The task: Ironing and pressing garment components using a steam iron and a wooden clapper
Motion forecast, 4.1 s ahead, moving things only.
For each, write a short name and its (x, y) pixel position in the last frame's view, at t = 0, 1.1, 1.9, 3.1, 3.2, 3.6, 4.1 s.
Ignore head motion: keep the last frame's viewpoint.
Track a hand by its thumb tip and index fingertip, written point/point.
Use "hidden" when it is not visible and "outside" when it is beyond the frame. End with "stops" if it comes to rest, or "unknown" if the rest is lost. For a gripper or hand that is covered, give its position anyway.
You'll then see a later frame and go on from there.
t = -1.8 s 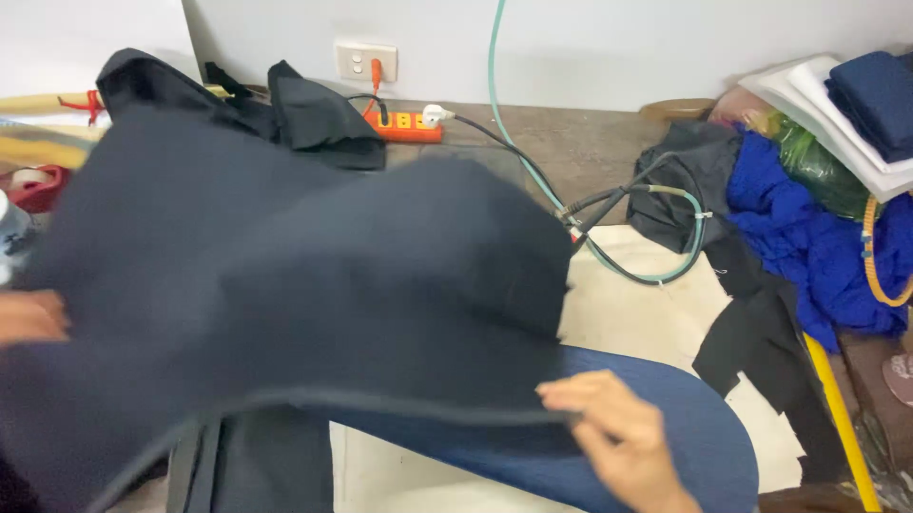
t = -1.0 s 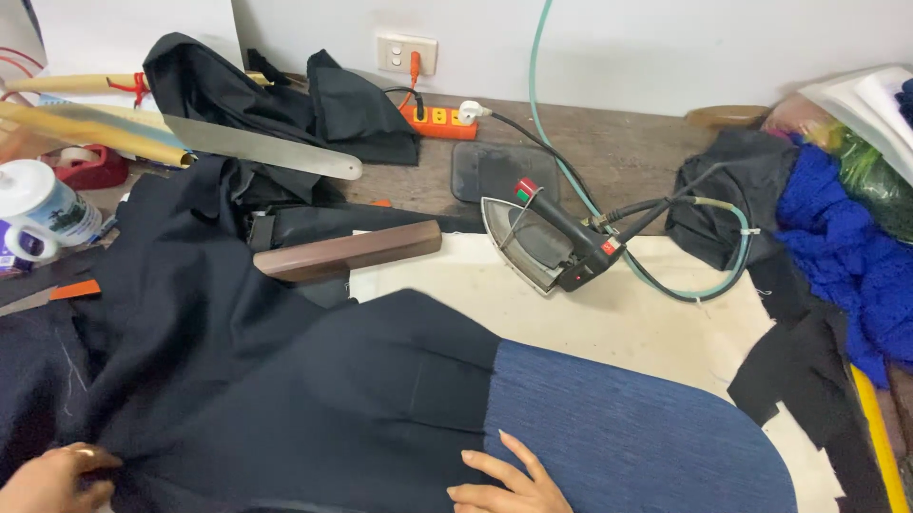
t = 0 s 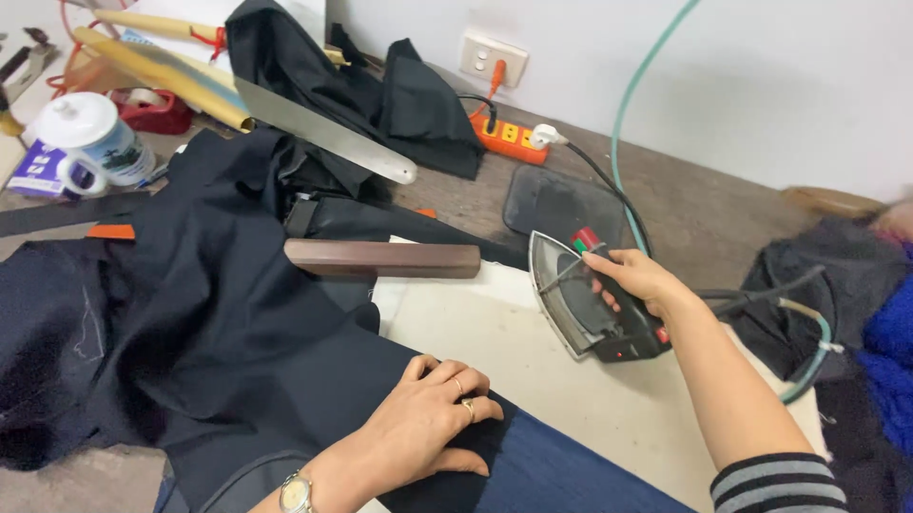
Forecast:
dark navy garment piece: (278, 363) (278, 363) (278, 363) (210, 342) (201, 339) (66, 328) (28, 323)
steam iron: (599, 299) outside (551, 512) (558, 451) (557, 444) (555, 444) (514, 447)
left hand: (490, 476)/(498, 417) (474, 469)/(480, 397) (412, 421)/(413, 380) (300, 315)/(282, 337) (282, 305)/(269, 323) (386, 374)/(386, 352) (382, 403)/(389, 327)
right hand: (583, 256)/(592, 276) (601, 477)/(618, 485) (521, 470)/(566, 479) (547, 414)/(574, 429) (546, 406)/(576, 421) (545, 399)/(575, 426) (494, 414)/(521, 411)

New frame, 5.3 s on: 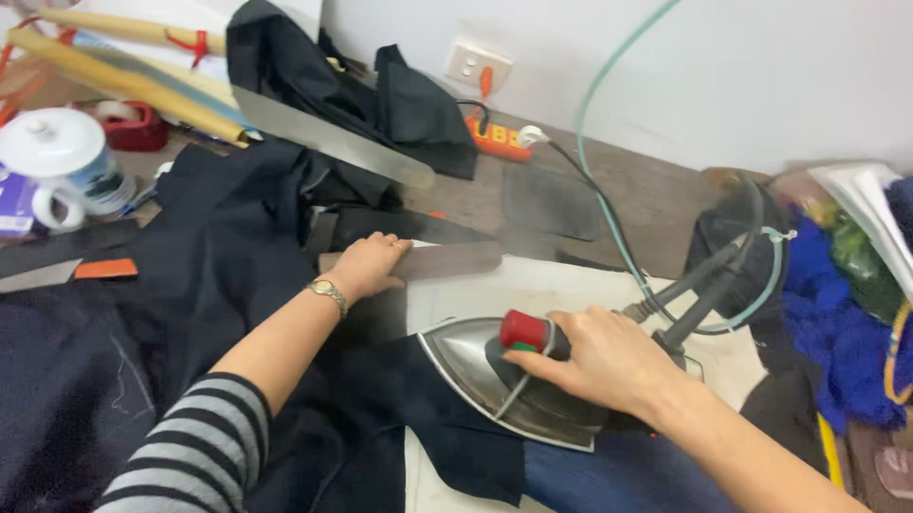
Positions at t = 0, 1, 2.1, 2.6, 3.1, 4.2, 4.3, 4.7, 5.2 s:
dark navy garment piece: (307, 378) (307, 378) (307, 378) (358, 367) (336, 336) (310, 358) stops
steam iron: (542, 378) (696, 368) (587, 276) (587, 276) (587, 276) (663, 293) (690, 329) (654, 507) (603, 487)
wooden clapper: (414, 261) (483, 354) (428, 280) stops
left hand: (399, 289)/(404, 247) (450, 370)/(503, 329) (424, 293)/(436, 270) (382, 324)/(379, 332) (464, 366)/(463, 354) (507, 421)/(508, 382) (503, 432)/(510, 383) (492, 451)/(507, 372) (461, 444)/(445, 338)
right hand: (518, 359)/(557, 353) (678, 304)/(726, 338) (524, 317)/(513, 330) (505, 339)/(507, 335) (521, 324)/(522, 320) (652, 253)/(689, 291) (685, 301)/(699, 330) (634, 489)/(654, 485) (577, 461)/(605, 473)

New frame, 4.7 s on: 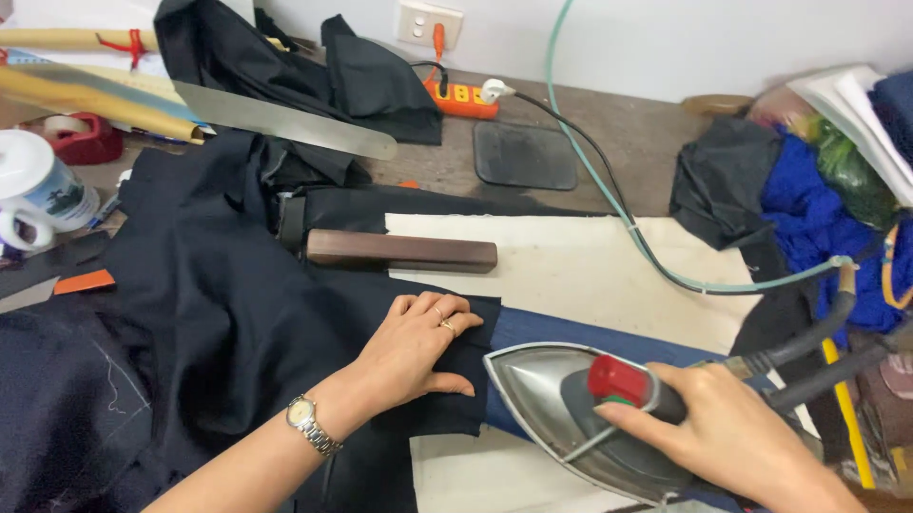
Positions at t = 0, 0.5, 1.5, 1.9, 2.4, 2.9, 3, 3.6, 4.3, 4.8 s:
dark navy garment piece: (278, 328) (278, 328) (230, 316) (253, 299) (253, 299) (253, 299) (253, 299) (253, 299) (253, 299) (312, 299)
steam iron: (621, 420) (568, 407) (483, 355) (452, 345) (558, 393) (702, 392) (714, 368) (581, 207) (562, 191) (562, 191)
wooden clapper: (402, 252) (402, 252) (402, 252) (396, 244) (357, 216) (412, 326) (415, 324) (399, 223) (442, 218) (442, 218)
blue padded sleeve board: (535, 335) (535, 335) (535, 335) (535, 335) (535, 335) (535, 335) (535, 335) (535, 335) (535, 335) (563, 381)
left hand: (472, 396)/(479, 320) (442, 393)/(411, 294) (373, 395)/(377, 337) (368, 256)/(379, 225) (353, 251)/(362, 198) (399, 353)/(447, 298) (398, 354)/(448, 300) (402, 261)/(413, 207) (448, 267)/(442, 269) (308, 240)/(313, 242)
right hand: (603, 408)/(626, 403) (543, 389)/(576, 398) (457, 331)/(521, 364) (427, 320)/(481, 332) (539, 365)/(582, 387) (676, 333)/(702, 370) (683, 300)/(719, 342) (558, 179)/(576, 195) (576, 260)/(565, 276) (787, 421)/(794, 406)

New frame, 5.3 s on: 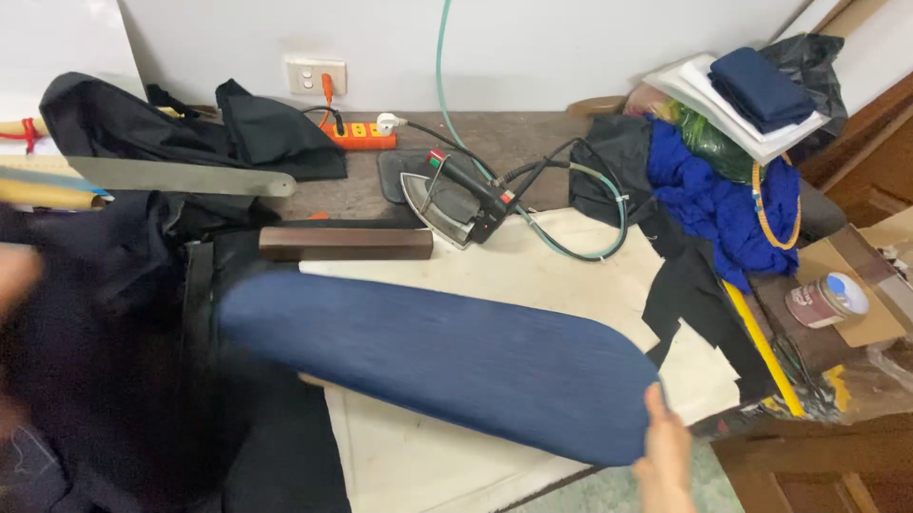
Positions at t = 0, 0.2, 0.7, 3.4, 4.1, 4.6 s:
dark navy garment piece: (100, 356) (132, 407) (214, 455) (421, 427) (472, 416) (430, 409)
blue padded sleeve board: (449, 359) (397, 332) stops
left hand: (96, 275)/(72, 285) (404, 396)/(427, 385) (441, 430)/(447, 412) (398, 359)/(384, 352) (454, 358)/(463, 323) (397, 362)/(358, 335)
right hand: (653, 385)/(646, 397) (597, 366)/(632, 337) (455, 453)/(459, 424) unknown

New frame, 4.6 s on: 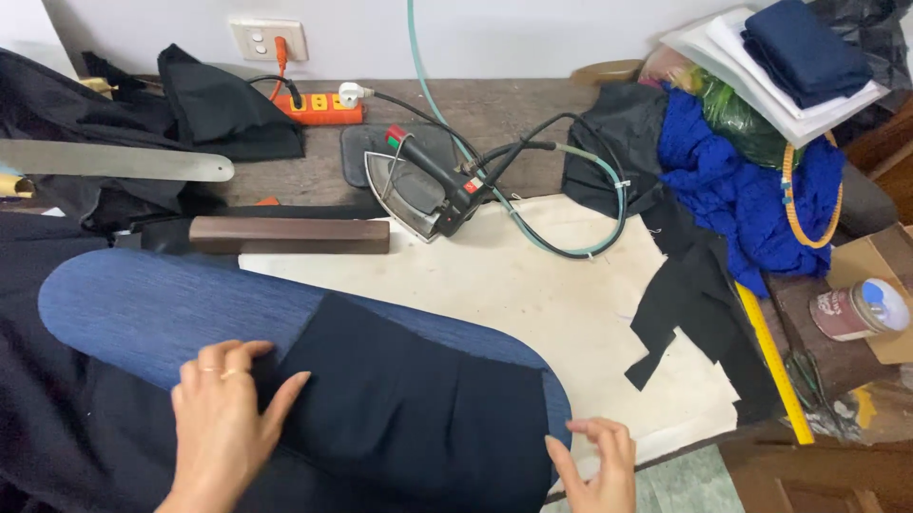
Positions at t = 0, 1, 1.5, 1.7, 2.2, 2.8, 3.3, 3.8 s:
dark navy garment piece: (342, 435) (313, 450) (251, 439) (248, 444) (258, 443) (185, 470) outside (233, 512)
blue padded sleeve board: (300, 342) (296, 343) (254, 316) stops
left hand: (310, 380)/(268, 346) (281, 374)/(220, 317) (243, 327)/(207, 302) (257, 329)/(234, 326) (267, 324)/(245, 311) (383, 464)/(395, 415) outside (152, 469)/(176, 476)
right hand: (550, 442)/(566, 428) (520, 446)/(545, 409) (466, 426)/(495, 404) (467, 421)/(479, 418) (490, 403)/(503, 411) (422, 421)/(409, 361) outside/(396, 481) (567, 475)/(567, 431)

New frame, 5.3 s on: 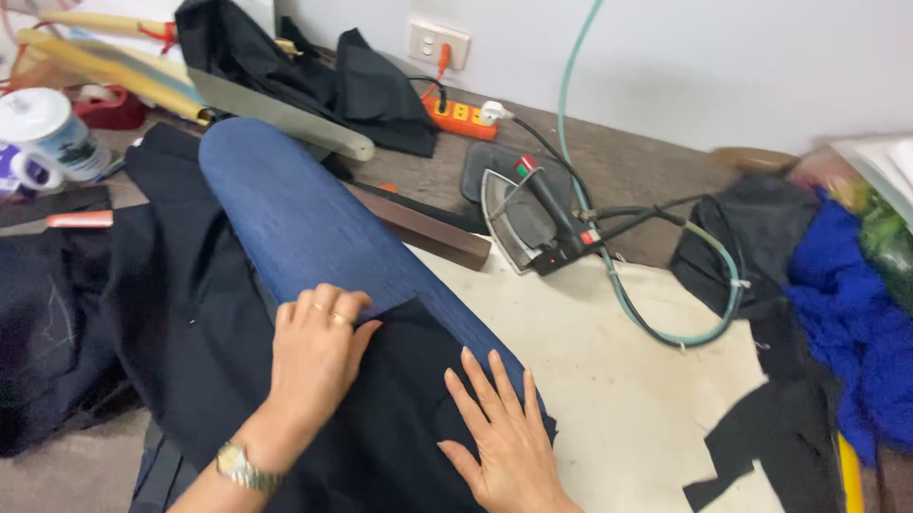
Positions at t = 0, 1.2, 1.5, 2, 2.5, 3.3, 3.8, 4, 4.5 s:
dark navy garment piece: (307, 420) (280, 405) stops
steam iron: (538, 218) (538, 223) (611, 289) (552, 446) (507, 449) (472, 443) (479, 437) (483, 448) outside
wooden clapper: (417, 227) (417, 227) (417, 227) (417, 227) (417, 227) (417, 227) (411, 219) (411, 211) (424, 259)
left hand: (381, 327)/(369, 312) (411, 387)/(413, 343) (408, 381)/(410, 336) (383, 382)/(394, 338) (331, 356)/(356, 320) (416, 275)/(420, 258) (379, 222)/(401, 210) (386, 216)/(407, 197) (403, 291)/(460, 248)
right hand: (439, 444)/(447, 375) (529, 180)/(542, 200) (607, 243)/(640, 289) (537, 424)/(548, 423) (484, 410)/(517, 421) (424, 438)/(492, 438) (418, 439)/(490, 433) (429, 455)/(497, 447) outside

